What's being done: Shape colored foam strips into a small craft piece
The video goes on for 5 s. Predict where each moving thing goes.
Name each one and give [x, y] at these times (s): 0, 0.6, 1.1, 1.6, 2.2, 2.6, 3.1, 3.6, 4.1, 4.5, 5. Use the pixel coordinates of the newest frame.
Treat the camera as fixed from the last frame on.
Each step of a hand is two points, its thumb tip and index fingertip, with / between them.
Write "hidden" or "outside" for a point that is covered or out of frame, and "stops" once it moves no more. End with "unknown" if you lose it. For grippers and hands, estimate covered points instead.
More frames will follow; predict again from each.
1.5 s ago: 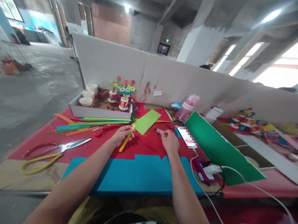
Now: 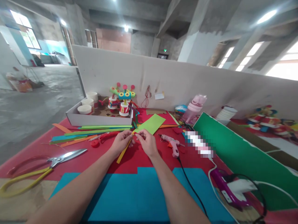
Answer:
yellow foam strip: [125, 149] [125, 152] [124, 152] [124, 153] [123, 153] [123, 153] [123, 153] [124, 153] [124, 154] [134, 135] [147, 132]
left hand: [136, 134]/[134, 136] [137, 136]/[136, 138] [137, 137]/[136, 137] [137, 136]/[136, 138] [137, 137]/[136, 139] [137, 137]/[136, 139] [137, 137]/[136, 139] [138, 138]/[137, 140] [135, 138]/[134, 139] [123, 125]/[121, 126] [130, 130]/[128, 132]
right hand: [137, 134]/[137, 136] [135, 135]/[138, 139] [135, 134]/[138, 139] [135, 134]/[138, 139] [135, 134]/[139, 139] [135, 135]/[138, 139] [136, 135]/[137, 134] [136, 136]/[138, 136] [135, 138]/[136, 139] [161, 124]/[160, 124] [133, 131]/[131, 133]

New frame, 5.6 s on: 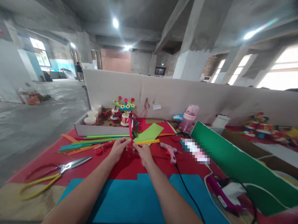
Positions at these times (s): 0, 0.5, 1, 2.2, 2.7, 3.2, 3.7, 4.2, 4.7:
yellow foam strip: [147, 142] [146, 142] [146, 143] [148, 141] [147, 140] [146, 141] [131, 147] [126, 147] [122, 146]
left hand: [131, 139]/[130, 143] [133, 142]/[131, 146] [133, 142]/[131, 146] [135, 144]/[133, 146] stops

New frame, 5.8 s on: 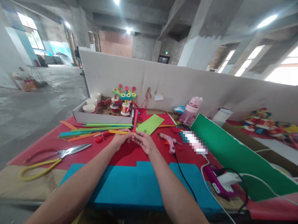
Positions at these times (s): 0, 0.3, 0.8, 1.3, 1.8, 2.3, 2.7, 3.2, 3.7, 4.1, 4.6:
yellow foam strip: [121, 133] [121, 132] [121, 132] [123, 129] [125, 127] [129, 123] [133, 120] [133, 122] [130, 120] [127, 118] [130, 121]
red foam strip: [136, 121] [136, 121] [137, 122] [140, 124] [143, 124] [146, 128] [148, 129] [148, 133] [146, 132] [142, 129] [146, 132]
right hand: [134, 135]/[135, 132] [134, 135]/[136, 132] [136, 131]/[135, 133] [134, 134]/[136, 135] [134, 135]/[137, 134] [133, 133]/[136, 134] [135, 131]/[137, 133] [135, 132]/[136, 132] [137, 130]/[138, 131] [152, 125]/[153, 127] [134, 132]/[134, 133]

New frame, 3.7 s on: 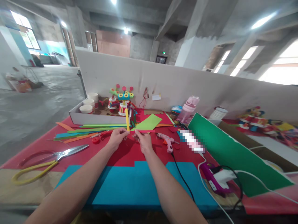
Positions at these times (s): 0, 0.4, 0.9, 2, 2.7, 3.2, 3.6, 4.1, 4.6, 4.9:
yellow foam strip: [128, 120] [125, 119] [128, 121] [127, 122] [130, 121] [129, 121] [130, 120] [132, 121] [135, 121] [138, 123]
red foam strip: [144, 132] [140, 129] [143, 132] [143, 132] [145, 133] [144, 131] [142, 130] [121, 133] [119, 128] [122, 127]
right hand: [135, 130]/[136, 131] [150, 125]/[150, 127] [131, 132]/[132, 133] [130, 133]/[131, 134] [132, 133]/[132, 133] stops

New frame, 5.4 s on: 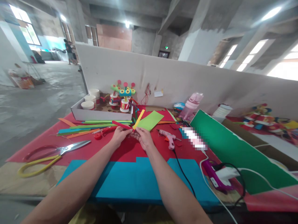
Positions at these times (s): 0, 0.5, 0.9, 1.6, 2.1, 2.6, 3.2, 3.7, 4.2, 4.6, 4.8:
yellow foam strip: [139, 119] [139, 119] [138, 120] [141, 119] [139, 118] [139, 119] [143, 118] [147, 126] [146, 127] [145, 127] [143, 124]
red foam strip: [122, 125] [122, 125] [122, 125] [122, 123] [121, 123] [121, 124] [123, 124] [133, 118] [131, 117] [131, 118] [128, 118]
left hand: [134, 130]/[132, 131] [134, 129]/[132, 131] [134, 129]/[132, 131] [133, 128]/[132, 131] [131, 127]/[130, 131] [132, 126]/[130, 129] [119, 119]/[116, 121] [132, 127]/[130, 128] [135, 130]/[132, 131] [134, 130]/[132, 131] [132, 128]/[130, 130]

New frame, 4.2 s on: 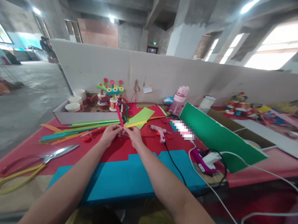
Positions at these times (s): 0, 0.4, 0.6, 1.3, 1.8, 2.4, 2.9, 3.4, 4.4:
yellow foam strip: [136, 124] [135, 124] [132, 121] [136, 124] [134, 126] [137, 125] [135, 126] [124, 129] [111, 128]
red foam strip: [120, 116] [119, 117] [117, 117] [120, 117] [116, 117] [121, 117] [119, 117] [120, 116] [126, 118]

